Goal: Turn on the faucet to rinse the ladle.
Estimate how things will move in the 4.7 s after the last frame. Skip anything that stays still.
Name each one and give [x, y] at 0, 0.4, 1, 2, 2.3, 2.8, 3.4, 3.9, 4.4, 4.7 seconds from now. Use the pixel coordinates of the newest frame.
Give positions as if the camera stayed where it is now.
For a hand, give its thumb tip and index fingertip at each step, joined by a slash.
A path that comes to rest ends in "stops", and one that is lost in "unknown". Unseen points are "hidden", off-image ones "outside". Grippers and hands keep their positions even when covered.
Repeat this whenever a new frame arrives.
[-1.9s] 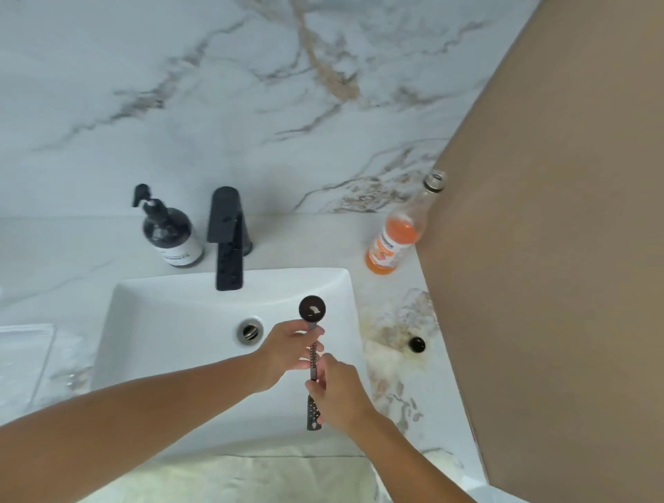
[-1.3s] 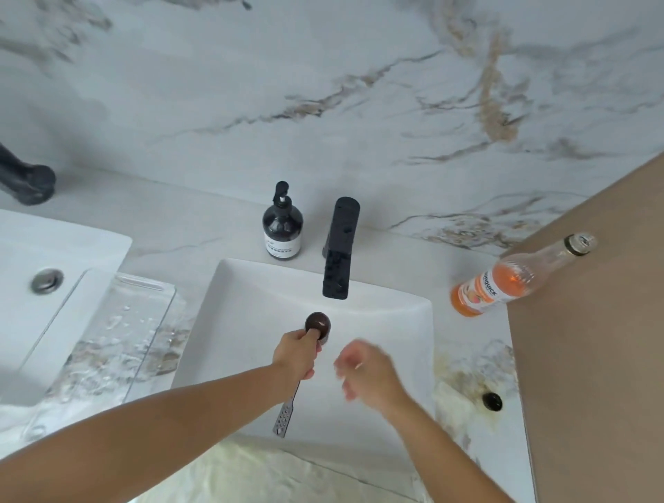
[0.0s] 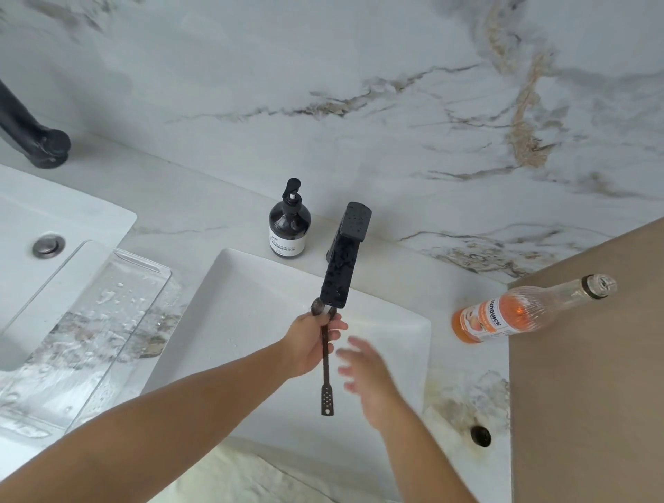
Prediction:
dark brown long-handled ladle: [326, 358] [352, 345] [336, 352] [320, 368] [332, 356] [338, 355] [336, 360] [342, 360] [340, 365] [326, 365]
left hand: [328, 314]/[338, 319] [316, 310]/[322, 321] [315, 314]/[324, 314] [319, 317]/[329, 315] [332, 317]/[327, 308] [333, 307]/[325, 307] [305, 296]/[334, 303] [310, 308]/[335, 306] [305, 312]/[328, 315] [325, 349]/[338, 344]
right hand: [342, 351]/[342, 338] [359, 354]/[374, 379] [341, 358]/[351, 385] [317, 376]/[318, 409] [327, 357]/[352, 395] [342, 356]/[359, 397] [334, 370]/[343, 400] [339, 370]/[347, 400] [341, 374]/[346, 406] [322, 371]/[332, 402]

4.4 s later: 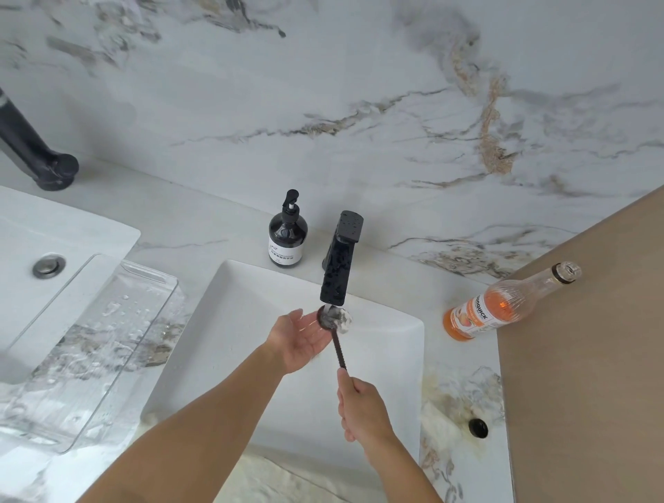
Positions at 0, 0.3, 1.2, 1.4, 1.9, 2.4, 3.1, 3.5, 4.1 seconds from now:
dark brown long-handled ladle: [341, 362] [328, 361] [321, 365] [347, 354] [350, 343] [346, 348] [351, 346] [338, 368] [339, 366]
left hand: [305, 316]/[327, 317] [325, 348]/[338, 344] [323, 316]/[327, 319] [319, 316]/[320, 325] [320, 319]/[329, 312] [327, 314]/[333, 309] [323, 294]/[337, 298] [323, 299]/[330, 309] [324, 318]/[336, 309]
right hand: [342, 371]/[349, 400] [324, 367]/[335, 396] [322, 383]/[311, 387] [363, 369]/[351, 378] [363, 354]/[355, 365] [351, 362]/[345, 372] [358, 347]/[358, 369] [344, 364]/[334, 389] [343, 365]/[334, 389]

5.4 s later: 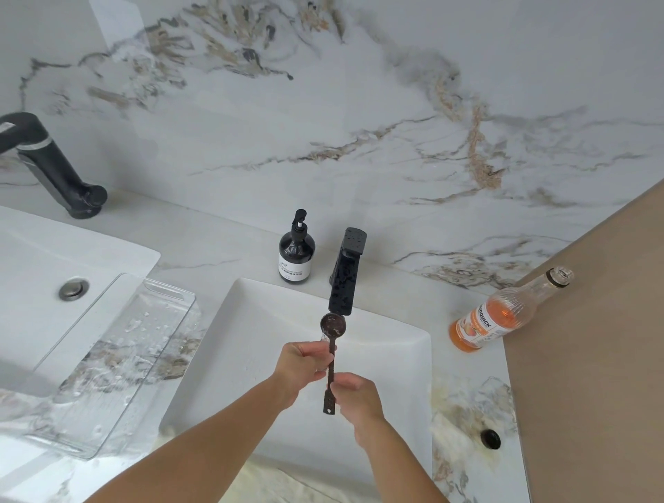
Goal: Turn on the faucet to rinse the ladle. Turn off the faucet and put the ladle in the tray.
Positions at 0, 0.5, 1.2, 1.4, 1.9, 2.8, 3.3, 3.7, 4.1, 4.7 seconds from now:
dark brown long-handled ladle: [332, 363] [324, 370] [294, 356] [296, 365] [292, 363] [383, 309] [358, 306] [315, 319] [168, 309] [126, 333]
left hand: [332, 359]/[337, 352] [326, 356]/[337, 356] [300, 343]/[296, 367] [302, 355]/[295, 378] [297, 354]/[289, 379] [360, 329]/[369, 336] [341, 357]/[347, 376] [307, 369]/[300, 364] [148, 366]/[150, 370] [95, 371]/[95, 378]
right hand: [335, 388]/[323, 380] [339, 330]/[329, 329] [332, 313]/[323, 315] [372, 299]/[362, 304] [371, 314]/[369, 304] [472, 183]/[396, 258] [349, 297]/[337, 311] [299, 332]/[308, 327] [157, 306]/[171, 301] [114, 329]/[132, 328]

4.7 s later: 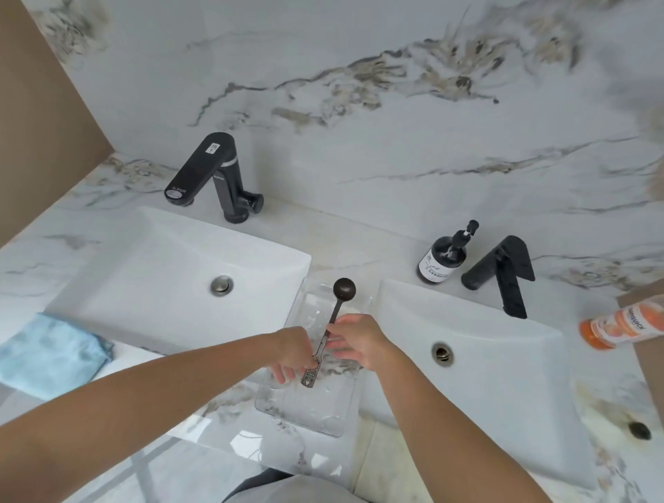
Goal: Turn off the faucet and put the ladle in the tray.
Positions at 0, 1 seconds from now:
dark brown long-handled ladle: [329, 331] [320, 350]
left hand: [314, 364]/[305, 368] [299, 374]/[293, 381]
right hand: [325, 328]/[330, 326] [328, 351]/[316, 352]

